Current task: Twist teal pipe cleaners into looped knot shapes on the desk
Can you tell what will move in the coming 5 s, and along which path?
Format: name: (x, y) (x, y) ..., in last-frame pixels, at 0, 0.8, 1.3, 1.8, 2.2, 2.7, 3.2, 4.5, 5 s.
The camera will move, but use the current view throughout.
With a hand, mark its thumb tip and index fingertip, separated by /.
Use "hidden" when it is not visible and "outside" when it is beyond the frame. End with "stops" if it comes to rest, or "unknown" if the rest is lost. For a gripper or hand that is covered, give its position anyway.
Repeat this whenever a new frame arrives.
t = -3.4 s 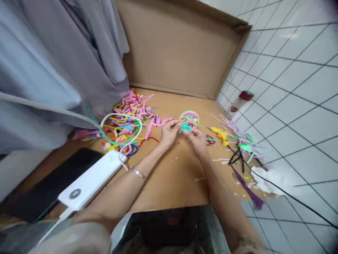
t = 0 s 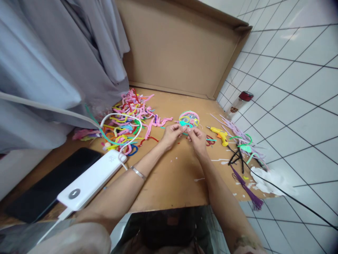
right hand: (188, 128)/(189, 137) (189, 130)/(187, 131) (188, 130)/(190, 129) (190, 129)/(189, 131) stops

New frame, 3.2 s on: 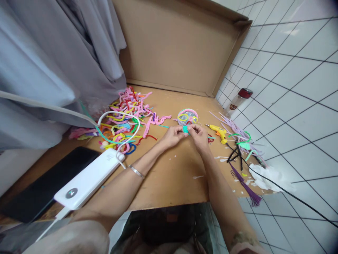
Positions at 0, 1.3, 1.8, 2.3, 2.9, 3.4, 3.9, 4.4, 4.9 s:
left hand: (191, 135)/(187, 136) (189, 131)/(183, 134) (189, 132)/(184, 134) (183, 124)/(179, 130) (186, 126)/(180, 132) (186, 127)/(181, 132) (185, 126)/(182, 128) (183, 127)/(181, 130) (185, 128)/(181, 131)
right hand: (187, 127)/(187, 130) (187, 127)/(186, 128) (187, 127)/(186, 129) (188, 125)/(187, 128) (185, 127)/(187, 133) (185, 128)/(188, 133) (184, 129)/(185, 132) (187, 130)/(182, 124) (185, 129)/(181, 126)

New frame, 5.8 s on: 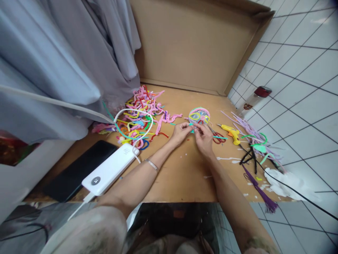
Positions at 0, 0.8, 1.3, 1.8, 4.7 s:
teal pipe cleaner knot: (192, 127) (191, 128) (193, 130) (196, 135) (179, 117)
left hand: (195, 127)/(193, 129) (192, 127)/(190, 130) (195, 132)/(194, 135) (199, 138)/(197, 140) (192, 118)/(191, 119)
right hand: (195, 129)/(192, 126) (196, 129)/(192, 125) (153, 149)/(151, 152) (152, 146)/(143, 143) (178, 121)/(177, 116)

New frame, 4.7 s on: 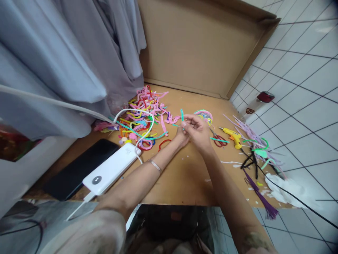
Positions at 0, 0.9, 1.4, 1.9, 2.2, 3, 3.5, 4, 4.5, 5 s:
teal pipe cleaner knot: (183, 119) (190, 123) (189, 124) (189, 125) (188, 125) (193, 128) (191, 124) (194, 126) (193, 128) (196, 130)
long teal pipe cleaner: (139, 135) (139, 135) (141, 135) (166, 127) (207, 146) (194, 173) (214, 174) (204, 168) stops
right hand: (182, 122)/(181, 118) (194, 130)/(191, 128) (178, 132)/(176, 127) (199, 137)/(196, 139) (221, 170)/(220, 174) (203, 152)/(206, 155) (209, 139)/(205, 137) (199, 135)/(200, 133) stops

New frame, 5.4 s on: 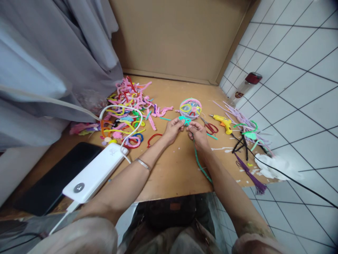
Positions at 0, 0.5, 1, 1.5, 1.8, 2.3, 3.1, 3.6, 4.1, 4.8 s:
teal pipe cleaner knot: (185, 121) (186, 121) (186, 121) (186, 121) (186, 121) (186, 121) (180, 118) (181, 120) (188, 127) (190, 127)
long teal pipe cleaner: (196, 158) (197, 159) (196, 158) (196, 158) (196, 158) (196, 158) (197, 155) (184, 158) (229, 119) (227, 107)
left hand: (187, 120)/(183, 125) (190, 123)/(186, 125) (190, 123)/(185, 126) (190, 124)/(186, 126) (190, 125)/(186, 126) (189, 125)/(186, 126) (185, 121)/(182, 122) (186, 124)/(183, 125) (191, 133)/(185, 136) (194, 130)/(190, 134)

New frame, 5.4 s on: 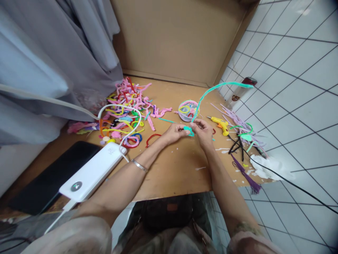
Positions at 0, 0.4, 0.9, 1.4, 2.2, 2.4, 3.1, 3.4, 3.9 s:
teal pipe cleaner knot: (188, 130) (187, 127) (186, 124) (186, 124) (186, 128) (188, 127) (185, 124) stops
long teal pipe cleaner: (214, 87) (227, 110) (222, 134) (210, 154) (210, 156) (212, 157) (201, 166) (193, 169) (184, 168)
left hand: (192, 134)/(188, 135) (191, 132)/(188, 133) (190, 128)/(188, 129) (190, 129)/(184, 125) (190, 133)/(185, 130) (190, 131)/(186, 130) (187, 125)/(183, 126) (186, 124)/(182, 125) (189, 126)/(184, 124)
right hand: (190, 123)/(192, 122) (195, 123)/(196, 117) (191, 124)/(190, 124) (190, 125)/(189, 127) (189, 128)/(189, 129) (188, 129)/(190, 128) (187, 132)/(188, 126) (188, 132)/(189, 128) (184, 132)/(188, 128)

